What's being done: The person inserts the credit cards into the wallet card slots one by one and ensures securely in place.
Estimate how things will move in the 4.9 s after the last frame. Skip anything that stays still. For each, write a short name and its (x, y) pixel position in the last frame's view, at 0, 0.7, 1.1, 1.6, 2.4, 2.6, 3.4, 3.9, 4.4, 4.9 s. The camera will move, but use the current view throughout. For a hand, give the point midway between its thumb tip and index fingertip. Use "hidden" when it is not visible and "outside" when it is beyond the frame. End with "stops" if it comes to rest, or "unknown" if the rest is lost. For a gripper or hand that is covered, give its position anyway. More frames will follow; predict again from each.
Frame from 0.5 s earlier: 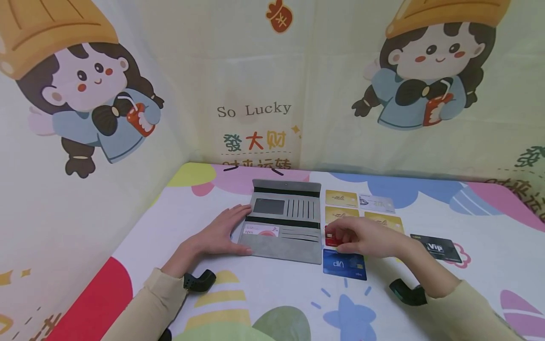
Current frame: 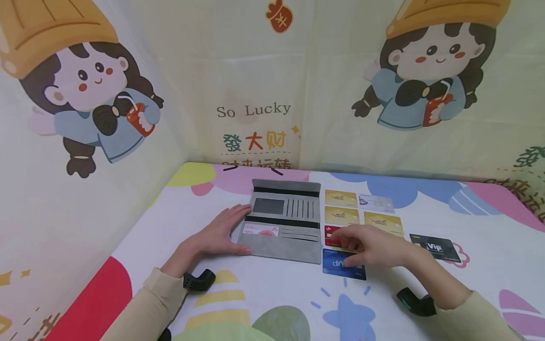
blue VIP card: (344, 264) (344, 264) (345, 263) (347, 262) (331, 245) (327, 241) (312, 226) (300, 217) (288, 213) (273, 213)
right hand: (335, 254) (339, 267) (341, 262) (343, 254) (331, 235) (328, 232) (312, 216) (300, 208) (287, 204) (272, 204)

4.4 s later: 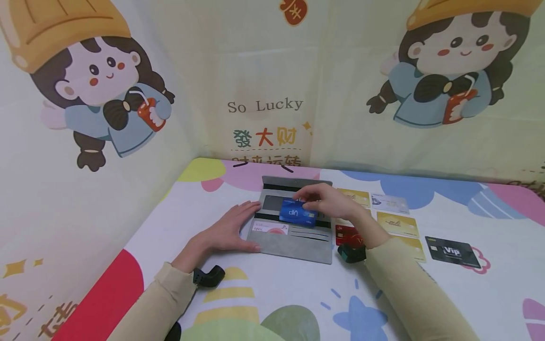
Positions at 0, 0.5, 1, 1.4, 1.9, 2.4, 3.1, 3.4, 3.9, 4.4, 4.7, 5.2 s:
blue VIP card: (298, 212) (283, 211) (276, 212) (272, 213) (273, 214) (272, 216) (269, 218) stops
right hand: (298, 203) (283, 203) (275, 204) (271, 205) (272, 207) (272, 211) (270, 217) (270, 217) (271, 218) (270, 219) (270, 215) (284, 212)

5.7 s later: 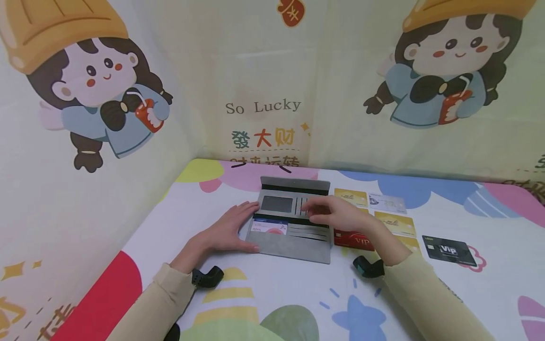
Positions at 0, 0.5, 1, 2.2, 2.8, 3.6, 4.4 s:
red VIP card: (353, 239) (353, 239) (353, 239) (356, 236) (354, 234) (327, 225) (315, 227)
right hand: (306, 216) (335, 222) (344, 229) (346, 235) (350, 226) (321, 215) (306, 220)

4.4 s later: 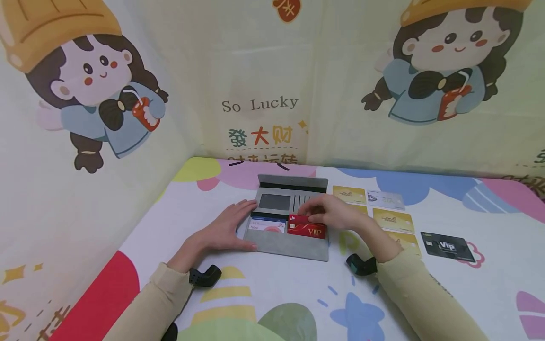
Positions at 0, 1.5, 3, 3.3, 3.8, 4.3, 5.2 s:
right hand: (303, 218) (303, 231) (302, 235) (301, 234) (301, 229) (307, 224) (355, 227)

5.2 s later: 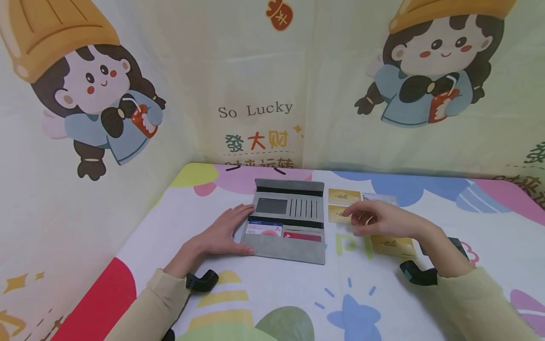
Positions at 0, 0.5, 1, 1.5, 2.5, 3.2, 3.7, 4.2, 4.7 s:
gold VIP card: (393, 246) (393, 246) (393, 246) (393, 245) (393, 242) (381, 241) (360, 230) (338, 220) (324, 218)
right hand: (350, 227) (373, 234) (384, 237) (387, 246) (386, 238) (377, 232) (360, 221) (340, 211) (325, 209)

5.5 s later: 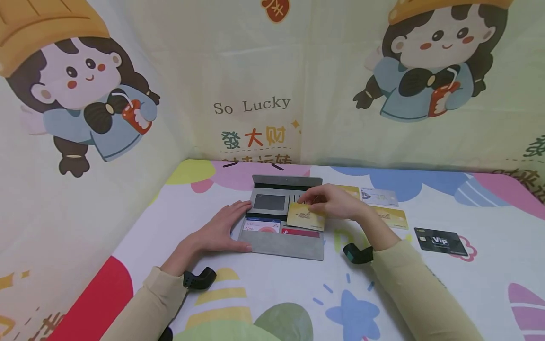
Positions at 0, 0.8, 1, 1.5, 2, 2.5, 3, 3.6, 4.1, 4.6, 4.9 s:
right hand: (304, 206) (298, 211) (298, 212) (298, 215) (299, 214) (299, 217) (297, 219) (298, 222) stops

